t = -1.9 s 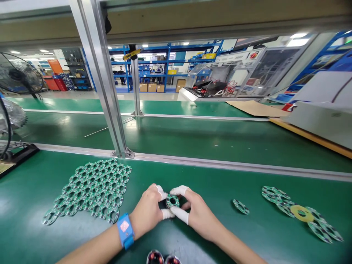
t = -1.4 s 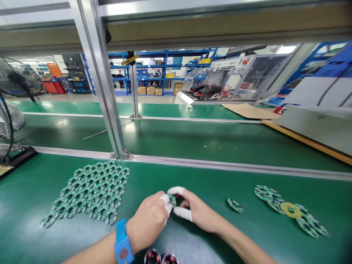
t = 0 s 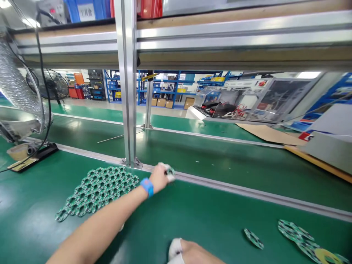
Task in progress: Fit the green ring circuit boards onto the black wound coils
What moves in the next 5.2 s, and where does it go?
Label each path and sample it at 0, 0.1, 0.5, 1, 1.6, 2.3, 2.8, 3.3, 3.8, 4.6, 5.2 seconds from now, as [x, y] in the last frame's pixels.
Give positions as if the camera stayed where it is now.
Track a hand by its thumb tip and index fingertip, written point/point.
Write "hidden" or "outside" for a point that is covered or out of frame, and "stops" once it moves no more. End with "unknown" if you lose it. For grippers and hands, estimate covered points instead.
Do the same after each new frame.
black coil with green ring board: [169, 173] [159, 156] [101, 149] stops
black wound coil: hidden hidden [176, 217] [172, 216] [175, 223] stops
green ring circuit board: [254, 238] [254, 238] [254, 238] [254, 238] [248, 239] [181, 210] [184, 214] [187, 212] hidden hidden [193, 218]
left hand: [175, 183]/[172, 179] [167, 160]/[165, 158] [167, 221]/[172, 194] [175, 230]/[179, 216] [164, 221]/[178, 202] [178, 205]/[173, 219] [181, 241]/[170, 220] [183, 239]/[170, 220] [172, 212]/[174, 219] [170, 213]/[173, 222] [184, 243]/[174, 220]

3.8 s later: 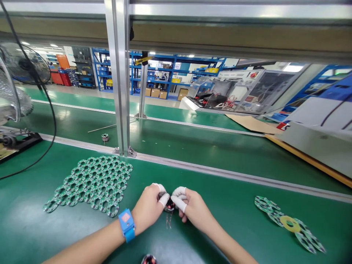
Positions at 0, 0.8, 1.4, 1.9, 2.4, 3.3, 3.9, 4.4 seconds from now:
green ring circuit board: hidden hidden [185, 199] [180, 199] [171, 204] stops
left hand: [166, 195]/[167, 201] [164, 196]/[166, 204] [176, 221]/[167, 202] [173, 220]/[164, 205] [176, 211]/[163, 205] stops
right hand: [171, 198]/[173, 202] [173, 198]/[173, 205] [187, 207]/[184, 189] [180, 205]/[176, 195] [171, 211]/[168, 197] stops

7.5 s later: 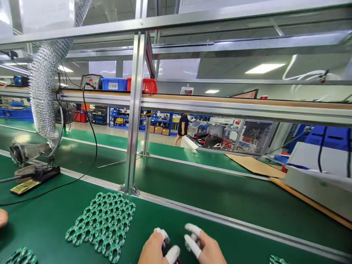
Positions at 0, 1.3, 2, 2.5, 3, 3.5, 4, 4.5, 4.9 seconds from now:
black wound coil: [165, 249] [167, 259] [168, 259] [169, 259] [172, 257] stops
green ring circuit board: [190, 243] [171, 249] [170, 252] [172, 252] [174, 253] [173, 254] stops
left hand: [172, 253]/[168, 248] outside/[165, 262] outside outside outside outside outside outside outside
right hand: [185, 236]/[181, 228] outside/[169, 250] outside/[168, 249] outside outside outside outside outside outside

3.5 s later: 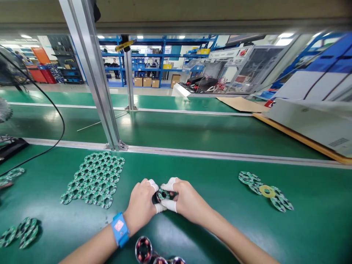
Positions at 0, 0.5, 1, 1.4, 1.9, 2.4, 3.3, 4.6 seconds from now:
black wound coil: [161, 197] [158, 198] [159, 203] [162, 207] [165, 212] [163, 206] [141, 208] [100, 141]
green ring circuit board: [163, 194] [160, 196] [160, 200] [164, 205] [165, 209] [164, 203] [143, 205] [100, 138]
black wound coil: [177, 261] [177, 261] [177, 261] [177, 261] [177, 261] [177, 261] [177, 261] [170, 199]
left hand: [166, 201]/[157, 197] [165, 201]/[158, 197] [165, 202]/[158, 198] [165, 203]/[160, 200] [160, 207]/[161, 188] [156, 203]/[160, 207] [162, 208]/[160, 180] [170, 216]/[172, 177]
right hand: [165, 202]/[163, 201] [165, 203]/[161, 199] [164, 202]/[163, 202] [164, 202]/[163, 201] [164, 202]/[162, 200] [165, 204]/[159, 189] [179, 194]/[177, 197] [177, 210]/[167, 192]

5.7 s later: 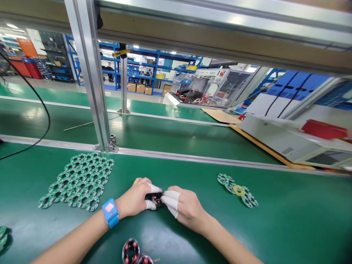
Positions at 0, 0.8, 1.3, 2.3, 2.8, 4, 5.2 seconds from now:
green ring circuit board: hidden hidden hidden [203, 176] [170, 191] [171, 181] hidden
pair of green ring boards: [225, 179] [225, 179] [223, 179] [205, 191] stops
left hand: [157, 207]/[160, 202] [156, 206]/[162, 199] [145, 200]/[159, 183] [153, 189]/[157, 181] [165, 193]/[166, 196] [167, 199]/[158, 191] [153, 189]/[154, 193]
right hand: [167, 203]/[159, 205] [170, 214]/[160, 202] [227, 174]/[225, 172] [202, 177]/[199, 177] [170, 199]/[163, 192] [169, 187]/[168, 180] [159, 190]/[160, 194]

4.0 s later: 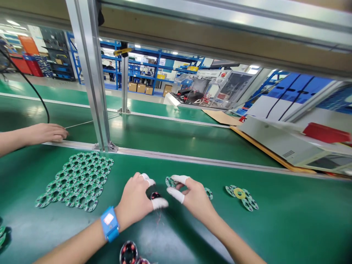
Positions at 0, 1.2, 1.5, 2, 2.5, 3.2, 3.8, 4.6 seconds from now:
green ring circuit board: [171, 183] hidden hidden [168, 194] [168, 189] [157, 198] stops
left hand: [167, 201]/[157, 192] [153, 190]/[154, 195] [151, 191]/[153, 197] [159, 195]/[154, 188] [161, 214]/[151, 199] [159, 205]/[151, 199] [154, 214]/[152, 195] [154, 210]/[153, 214]
right hand: [168, 188]/[167, 181] [158, 192]/[159, 195] [159, 193]/[160, 196] [171, 195]/[168, 184] [168, 194]/[164, 187] [160, 203]/[155, 193] [157, 202]/[153, 195] [164, 206]/[154, 195]

